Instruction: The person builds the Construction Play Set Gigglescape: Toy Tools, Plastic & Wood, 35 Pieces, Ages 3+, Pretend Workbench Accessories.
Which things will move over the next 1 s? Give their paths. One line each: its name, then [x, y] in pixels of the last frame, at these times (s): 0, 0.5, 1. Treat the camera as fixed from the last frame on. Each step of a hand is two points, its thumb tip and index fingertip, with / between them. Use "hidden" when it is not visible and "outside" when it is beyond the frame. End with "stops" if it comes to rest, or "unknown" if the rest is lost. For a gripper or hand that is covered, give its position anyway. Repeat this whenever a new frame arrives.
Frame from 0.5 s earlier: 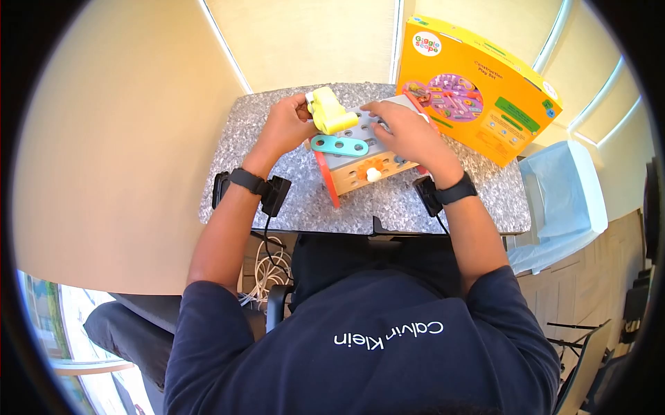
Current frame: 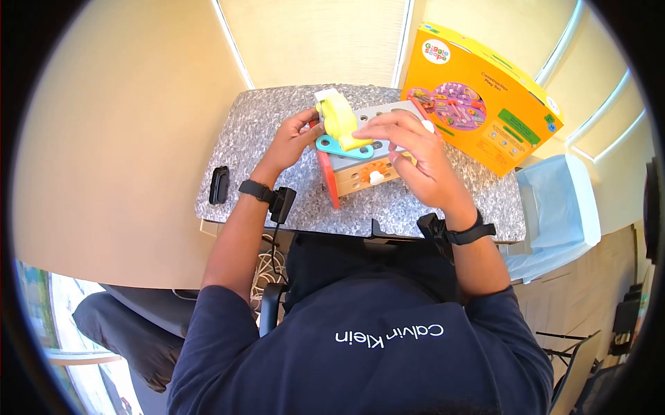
left hand: [323, 122]/[330, 107] [310, 117]/[325, 106] [289, 122]/[293, 110]
right hand: [399, 157]/[362, 136] [391, 170]/[361, 153] [401, 158]/[385, 135]

